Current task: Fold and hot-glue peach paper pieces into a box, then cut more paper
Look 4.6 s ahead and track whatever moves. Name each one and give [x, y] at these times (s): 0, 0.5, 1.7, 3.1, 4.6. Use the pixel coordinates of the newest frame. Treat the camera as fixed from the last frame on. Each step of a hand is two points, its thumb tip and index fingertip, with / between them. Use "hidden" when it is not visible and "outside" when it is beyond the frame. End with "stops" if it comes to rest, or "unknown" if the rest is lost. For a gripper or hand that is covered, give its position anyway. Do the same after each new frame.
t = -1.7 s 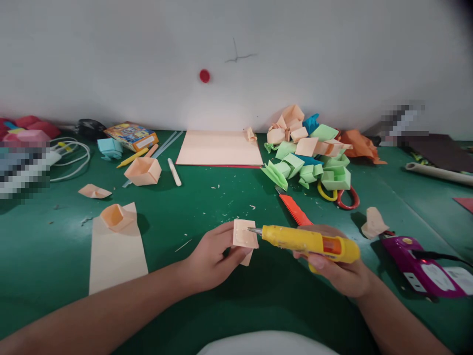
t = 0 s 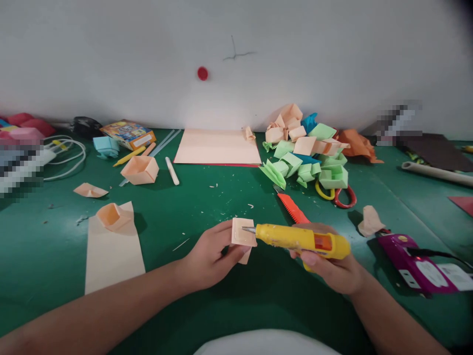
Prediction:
yellow hot glue gun: [303, 241] [304, 239] [307, 238] [317, 252] [261, 213]
folded peach paper strip: [244, 238] [244, 237] [244, 237] [239, 240] [242, 253]
left hand: [245, 246]/[251, 250] [244, 245]/[251, 247] [244, 245]/[249, 252] [241, 244]/[248, 250] [239, 256]/[256, 251]
right hand: [299, 256]/[295, 259] [302, 255]/[295, 255] [304, 253]/[299, 255] [320, 269]/[319, 269] [267, 250]/[281, 259]

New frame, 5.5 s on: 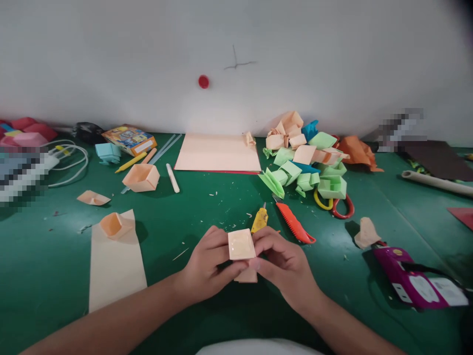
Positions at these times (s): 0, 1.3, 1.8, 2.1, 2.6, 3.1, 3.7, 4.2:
folded peach paper strip: [242, 253] [272, 242] [253, 240] [242, 251] [231, 245] hidden hidden hidden
open peach paper box: [141, 177] [153, 174] [218, 242] [221, 253] [223, 257] [219, 257] [219, 256] [226, 253]
left hand: [245, 264]/[246, 259] [162, 179]/[151, 162] [207, 260]/[223, 214] [207, 269]/[222, 222] [210, 269]/[227, 253] [214, 271]/[222, 241] [213, 268]/[211, 248] [213, 266]/[227, 247]
right hand: [252, 259]/[253, 259] [272, 234]/[265, 240] [271, 242]/[259, 249] [259, 243]/[248, 249] [236, 251]/[238, 254] [231, 259]/[230, 262] unknown

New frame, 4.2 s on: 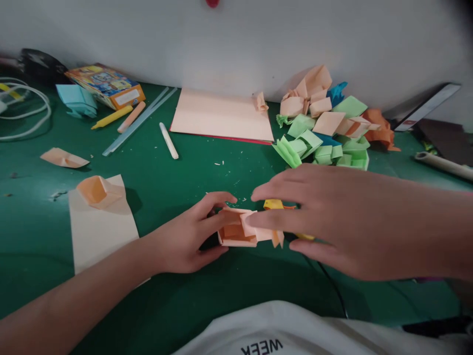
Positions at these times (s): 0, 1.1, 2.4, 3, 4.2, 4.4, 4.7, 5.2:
left hand: [222, 242]/[238, 222] [239, 243]/[243, 224] [235, 251]/[228, 245] [235, 252]/[242, 245] [232, 248]/[232, 242] [231, 247]/[233, 239] [232, 231]/[225, 222] [199, 191]/[199, 166]

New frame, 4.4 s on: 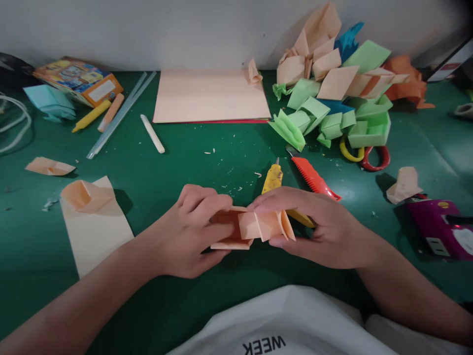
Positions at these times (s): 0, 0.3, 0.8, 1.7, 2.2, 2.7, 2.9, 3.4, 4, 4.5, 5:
folded peach paper strip: [267, 225] [268, 225] [268, 226] [267, 226] [265, 225] [266, 228] [264, 230] [262, 230] [263, 233] stops
left hand: [224, 242]/[227, 233] [219, 229]/[209, 221] [184, 186]/[182, 158] [169, 188]/[173, 176] [170, 181]/[165, 183] [175, 183]/[168, 187] [173, 183]/[170, 186] [163, 182]/[163, 186] [181, 196]/[174, 192] [188, 206]/[192, 213] [187, 207]/[187, 213]
right hand: [270, 241]/[257, 215] [273, 241]/[256, 216] [273, 242]/[257, 218] [271, 240]/[259, 218] [270, 241]/[257, 217] [271, 244]/[256, 219] [269, 245]/[254, 221] [268, 242]/[253, 223] stops

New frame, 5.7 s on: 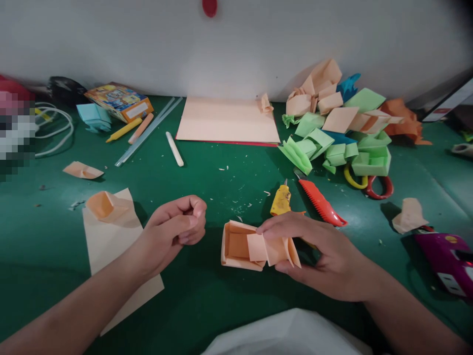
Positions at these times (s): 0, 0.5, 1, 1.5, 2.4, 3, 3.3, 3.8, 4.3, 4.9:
folded peach paper strip: [273, 249] [274, 250] [274, 250] [273, 249] [273, 251] [272, 251] [273, 250] [277, 250] [280, 280] [298, 315]
open peach paper box: [242, 246] [242, 246] [242, 246] [242, 246] [241, 248] [240, 248] [241, 247] [244, 243] [249, 244] [251, 268]
left hand: [204, 215]/[199, 223] [208, 215]/[199, 221] [205, 211]/[198, 216] [203, 207]/[200, 213] [181, 220]/[182, 233] [183, 221]/[182, 236] [190, 217]/[190, 225] [223, 253]/[228, 234] [236, 269]/[243, 218] [244, 285]/[256, 244]
right hand: [278, 263]/[267, 239] [278, 263]/[266, 239] [278, 263]/[265, 239] [278, 263]/[266, 239] [276, 265]/[265, 243] [276, 265]/[266, 242] [277, 264]/[266, 242] [281, 266]/[269, 237] [291, 313]/[258, 265] [283, 263]/[261, 268]

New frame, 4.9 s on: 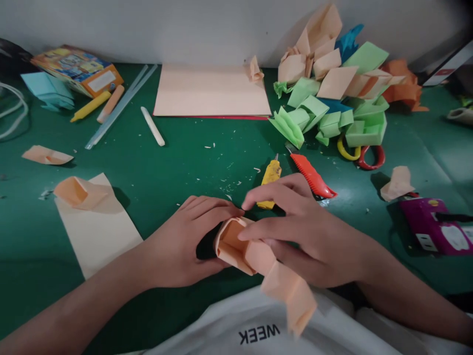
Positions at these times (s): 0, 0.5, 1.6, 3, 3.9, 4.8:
folded peach paper strip: [281, 283] [270, 292] [245, 278] [245, 279] [244, 278] [252, 283]
left hand: [231, 260]/[243, 221] [224, 263]/[244, 228] [221, 250]/[233, 231] [221, 252]/[234, 230] [224, 253]/[237, 230] [226, 257]/[239, 226]
right hand: [268, 237]/[246, 244] [262, 260]/[249, 253] [249, 259]/[239, 248] [249, 257]/[239, 242] [249, 258]/[242, 245] [256, 249]/[245, 246]

